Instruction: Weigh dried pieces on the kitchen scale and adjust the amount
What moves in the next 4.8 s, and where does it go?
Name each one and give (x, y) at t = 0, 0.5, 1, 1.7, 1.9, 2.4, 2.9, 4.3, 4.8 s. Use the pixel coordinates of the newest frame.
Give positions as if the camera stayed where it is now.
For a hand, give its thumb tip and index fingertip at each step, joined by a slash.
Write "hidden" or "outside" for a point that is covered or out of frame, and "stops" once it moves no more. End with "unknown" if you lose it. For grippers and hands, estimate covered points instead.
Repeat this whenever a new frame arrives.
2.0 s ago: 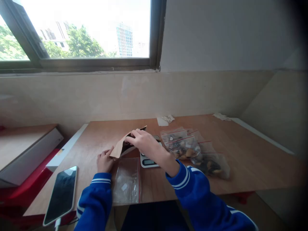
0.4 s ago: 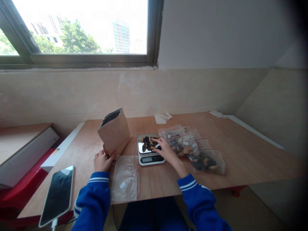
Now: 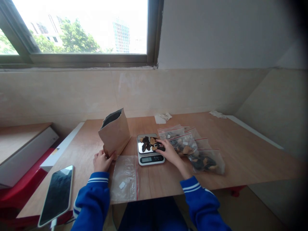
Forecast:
right hand: (157, 150)/(155, 140) (160, 148)/(157, 140) (158, 145)/(153, 137) (155, 149)/(159, 129) (154, 145)/(159, 128) (160, 140)/(158, 139) (160, 139)/(158, 138) (164, 128)/(162, 135) (154, 129)/(153, 126)

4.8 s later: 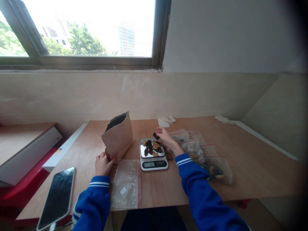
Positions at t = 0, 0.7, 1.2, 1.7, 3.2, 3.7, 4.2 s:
brown kraft paper pouch: (118, 137) (118, 136) (119, 138) (118, 137) (118, 136) (125, 143) (124, 144)
brown dried peel piece: (168, 156) (168, 156) (169, 155) (146, 146) (143, 147) stops
thin dried peel strip: hidden hidden hidden hidden (171, 141) (144, 126) (135, 134)
right hand: (157, 133)/(156, 129) (164, 138)/(161, 135) (171, 158)/(168, 155) (143, 147)/(144, 147) (168, 142)/(165, 140) (145, 129)/(139, 125) (138, 133)/(130, 135)

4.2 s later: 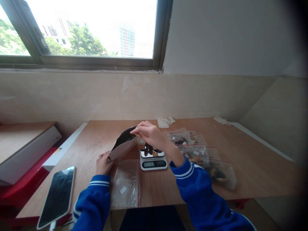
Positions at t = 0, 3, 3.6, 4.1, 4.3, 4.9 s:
brown kraft paper pouch: (124, 144) (123, 159) (123, 142) (125, 144) stops
left hand: (114, 158)/(113, 153) (113, 156)/(111, 149) (110, 158)/(110, 153) (109, 161)/(110, 150) stops
right hand: (138, 133)/(131, 135) (125, 175)/(120, 175) (170, 149)/(172, 154) (171, 148)/(169, 152) (167, 149)/(164, 154) (166, 146)/(162, 146)

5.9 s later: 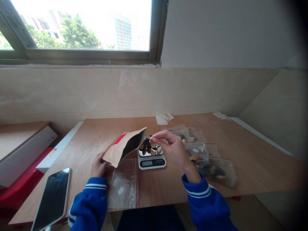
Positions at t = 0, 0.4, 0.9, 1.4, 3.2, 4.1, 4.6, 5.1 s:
brown kraft paper pouch: (124, 148) (123, 149) (123, 149) (122, 150) (117, 153) (111, 134) (114, 136) (114, 137)
left hand: (107, 161)/(109, 151) (107, 161)/(109, 151) (108, 161)/(109, 151) (109, 160)/(108, 152) (106, 157)/(105, 149) (108, 154)/(107, 155) stops
right hand: (155, 141)/(153, 139) (140, 142)/(132, 143) (143, 142)/(135, 144) (145, 138)/(136, 139) (116, 151)/(110, 151) (146, 138)/(147, 136) (146, 135)/(145, 133) (148, 133)/(147, 134)

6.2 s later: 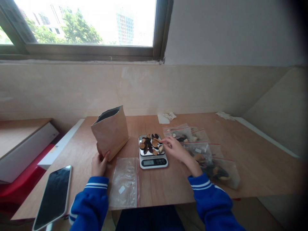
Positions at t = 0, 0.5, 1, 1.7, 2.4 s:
empty clear zip bag: (124, 182) (124, 182) (124, 182) (123, 180) (128, 168)
left hand: (110, 152)/(108, 153) (110, 152)/(106, 151) (108, 158)/(86, 152) (134, 178)/(134, 175) (115, 159)/(112, 158)
right hand: (165, 145)/(160, 143) (162, 144)/(158, 144) (176, 160)/(171, 160) (158, 182)/(152, 183) (145, 163)/(145, 167)

